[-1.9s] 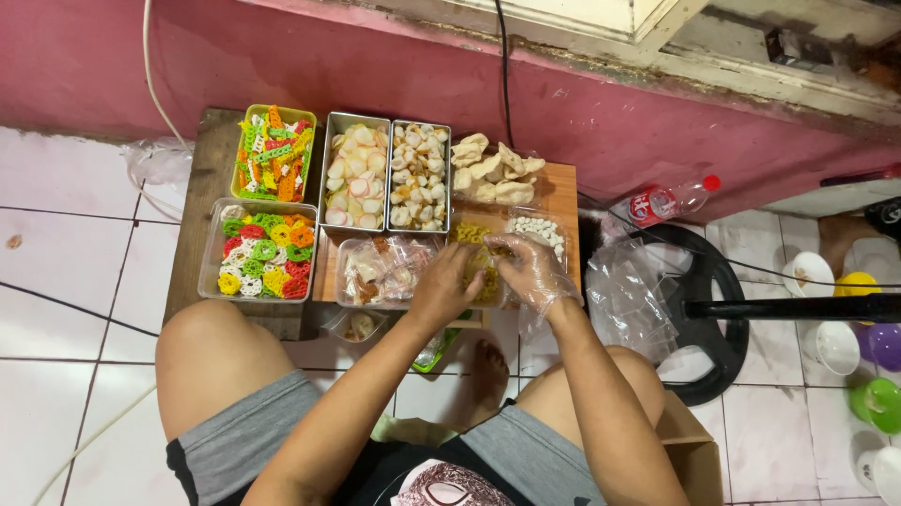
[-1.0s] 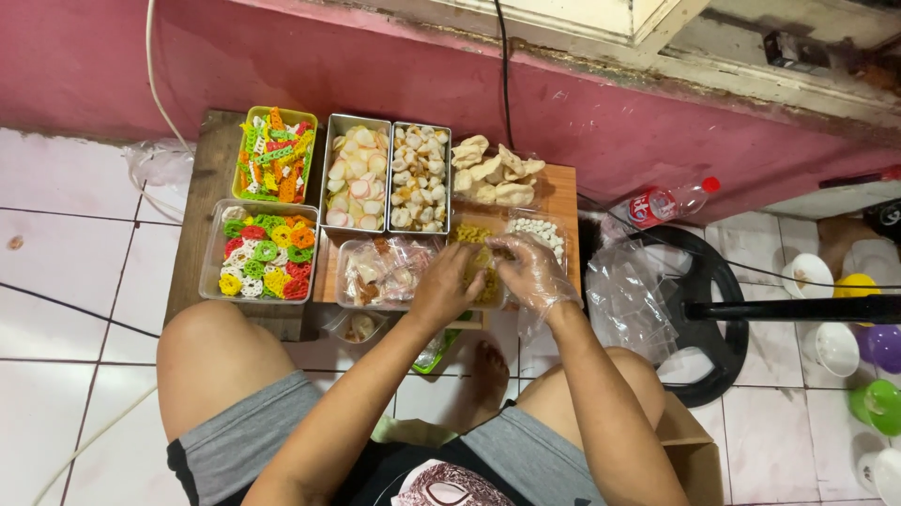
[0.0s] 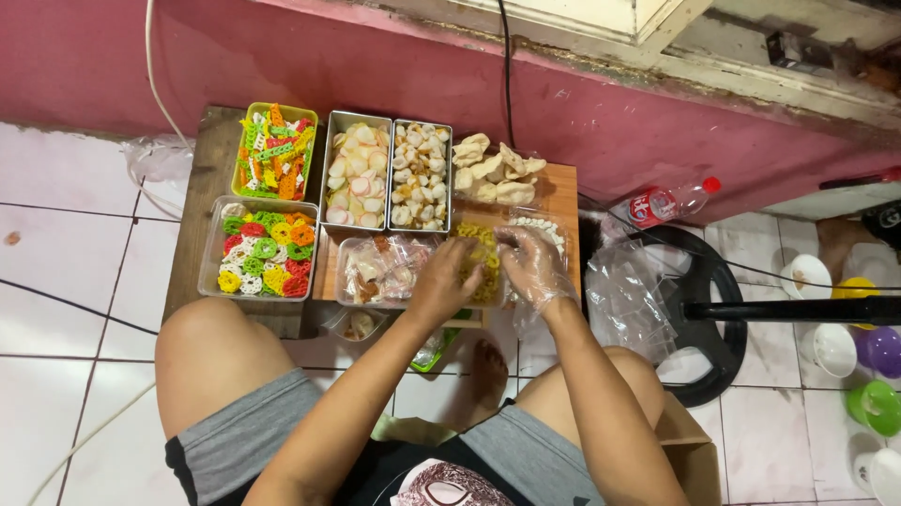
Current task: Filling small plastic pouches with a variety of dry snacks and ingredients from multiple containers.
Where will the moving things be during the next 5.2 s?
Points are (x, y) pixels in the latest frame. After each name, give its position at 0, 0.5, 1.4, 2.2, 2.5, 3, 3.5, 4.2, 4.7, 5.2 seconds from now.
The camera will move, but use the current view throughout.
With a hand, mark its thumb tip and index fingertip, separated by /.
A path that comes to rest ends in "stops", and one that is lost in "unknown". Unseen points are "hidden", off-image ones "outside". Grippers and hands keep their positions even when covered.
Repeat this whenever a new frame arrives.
right hand: (501, 254)/(494, 238) (476, 257)/(461, 271) (486, 256)/(492, 244) (492, 256)/(492, 246) (493, 256)/(491, 247) (495, 254)/(491, 244) (491, 252)/(486, 242) stops

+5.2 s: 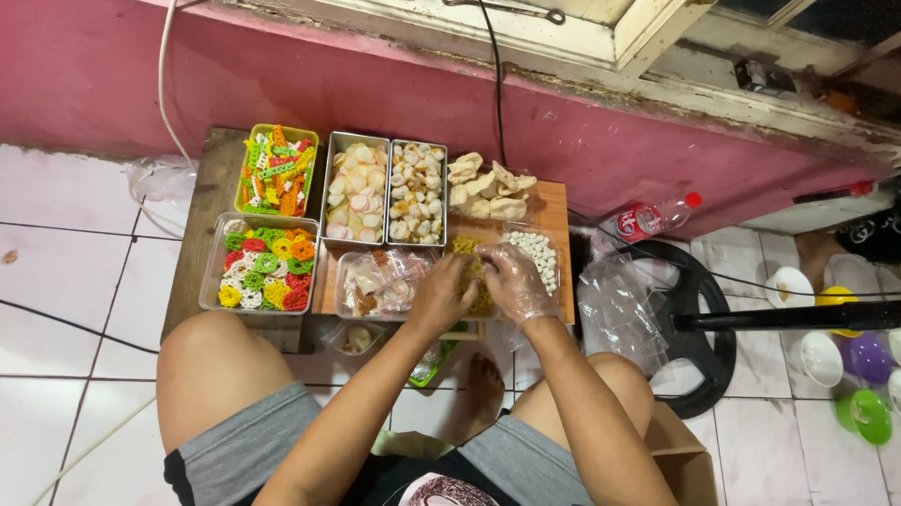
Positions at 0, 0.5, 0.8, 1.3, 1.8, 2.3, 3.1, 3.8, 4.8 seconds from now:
small clear pouch of yellow macaroni: (474, 271) (461, 267) (451, 266) (458, 274) (476, 279) (477, 276) (462, 279) (427, 302) (348, 331)
left hand: (472, 285)/(471, 261) (464, 272)/(459, 248) (463, 265)/(456, 241) (460, 280)/(458, 256) (471, 293)/(472, 268) (475, 291)/(475, 266) (461, 288)/(464, 255) (415, 299)/(417, 291) (324, 328)/(324, 321)
right hand: (488, 269)/(477, 255) (484, 278)/(481, 265) (493, 288)/(491, 274) (479, 280)/(477, 272) (479, 263)/(484, 251) (483, 265)/(485, 254) (465, 279)/(470, 266) (435, 300)/(438, 283) (365, 328)/(371, 325)

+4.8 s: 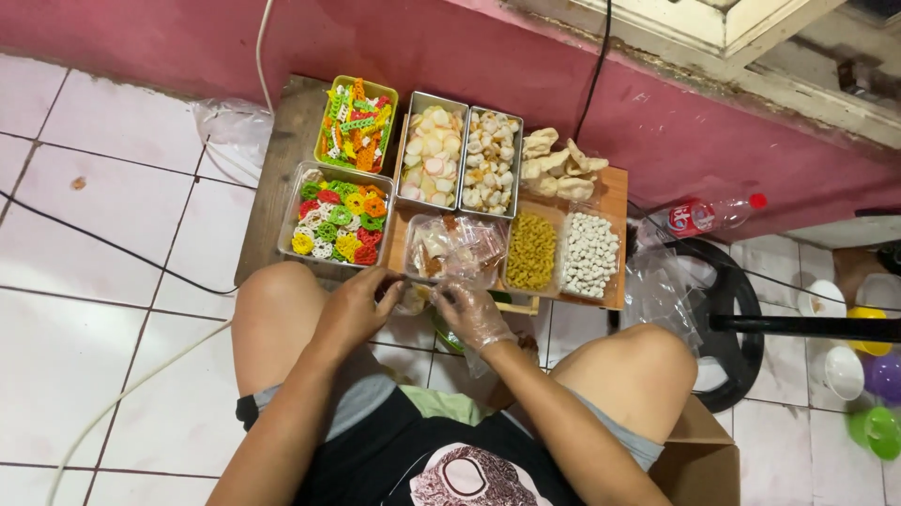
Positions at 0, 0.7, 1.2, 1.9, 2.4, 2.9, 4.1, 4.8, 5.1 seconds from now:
small clear pouch for white puff balls: hidden hidden hidden hidden hidden (551, 315) (516, 305) (526, 309) (524, 306)
left hand: (399, 290)/(398, 283) (418, 323)/(416, 308) (477, 349)/(471, 336) (488, 315)/(489, 315) (485, 348)/(482, 346) (545, 302)/(546, 302) (508, 295)/(508, 292) (527, 296)/(527, 294) (523, 288)/(518, 287)
right hand: (433, 296)/(439, 293) (523, 273)/(523, 267) (648, 259)/(653, 250) (618, 249)/(618, 246) (626, 243)/(625, 241) (600, 275)/(598, 261) (538, 306)/(537, 302) stops

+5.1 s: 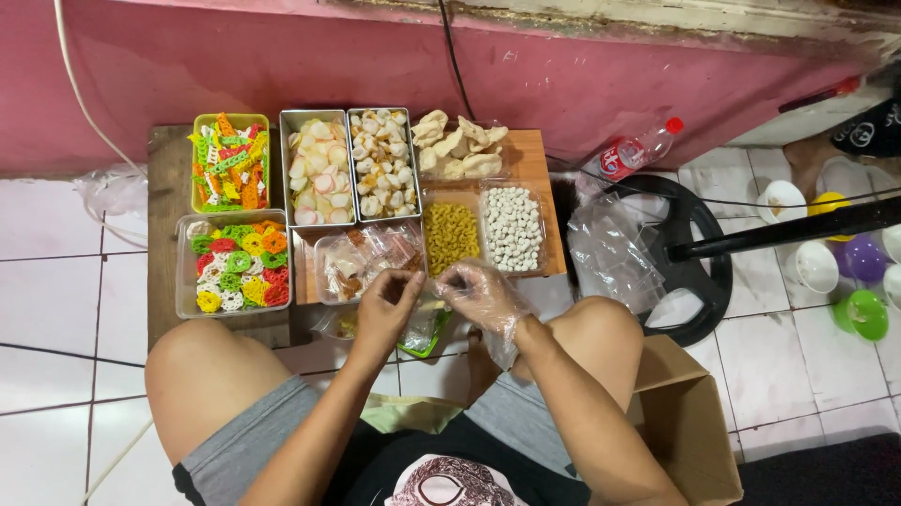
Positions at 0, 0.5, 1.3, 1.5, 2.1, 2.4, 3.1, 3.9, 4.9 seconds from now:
left hand: (422, 280)/(420, 280) (425, 283)/(426, 279) (426, 272)/(425, 269) (429, 273)/(429, 271) (433, 280)/(433, 281) (422, 278)/(427, 280) (425, 283)/(421, 288) (422, 290)/(420, 293) (417, 286)/(411, 297)
right hand: (442, 290)/(444, 285) (437, 282)/(439, 277) (433, 275)/(433, 269) (430, 276)/(432, 269) (442, 276)/(439, 274) (425, 279)/(430, 277) (434, 281)/(433, 279) (433, 288)/(431, 283) (432, 303)/(429, 298)

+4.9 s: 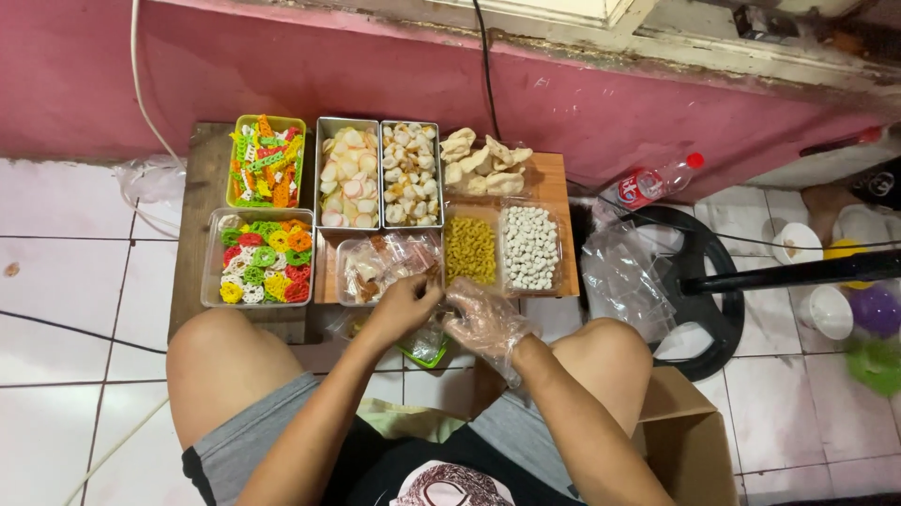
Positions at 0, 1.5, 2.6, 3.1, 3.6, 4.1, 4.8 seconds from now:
small clear pouch for white puff balls: (442, 304) (439, 301) (480, 279) (488, 268) (501, 254) (510, 247) (526, 243)
left hand: (439, 294)/(432, 305) (445, 311)/(449, 280) (493, 290)/(490, 264) (498, 275)/(496, 249) (513, 263)/(509, 234) (518, 257)/(514, 228) (529, 254)/(528, 223)
right hand: (453, 312)/(450, 306) (448, 297)/(450, 292) (528, 255)/(534, 221) (529, 249)/(524, 231) (531, 249)/(523, 236) (536, 240)/(533, 232) (558, 220)/(558, 211)

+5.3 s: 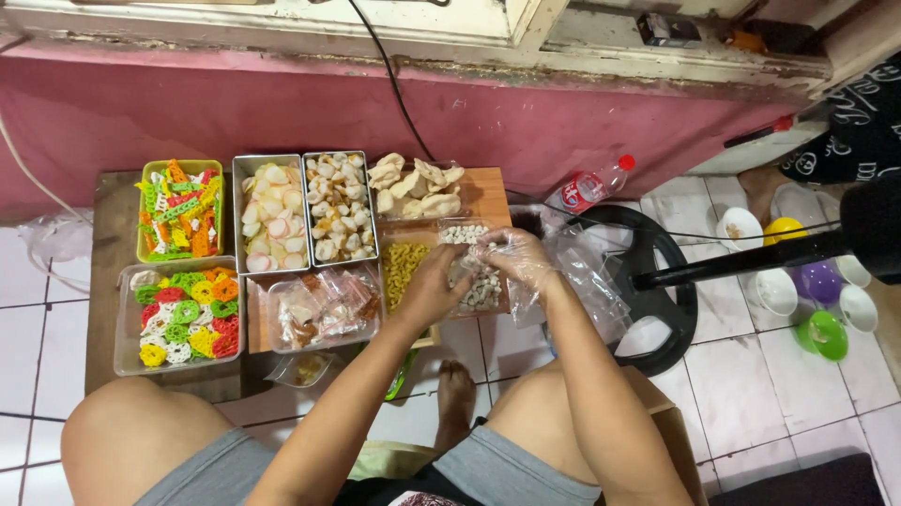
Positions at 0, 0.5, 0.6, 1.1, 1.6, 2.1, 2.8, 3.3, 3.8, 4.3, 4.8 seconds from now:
right hand: (481, 250)/(487, 237) (486, 255)/(484, 239) (480, 258)/(479, 241) (486, 261)/(482, 247) (490, 264)/(483, 246) (489, 261)/(486, 251) (487, 264)/(486, 250) (499, 260)/(490, 252) (485, 290)/(488, 273) (482, 276)/(481, 264) (477, 248)/(485, 238)

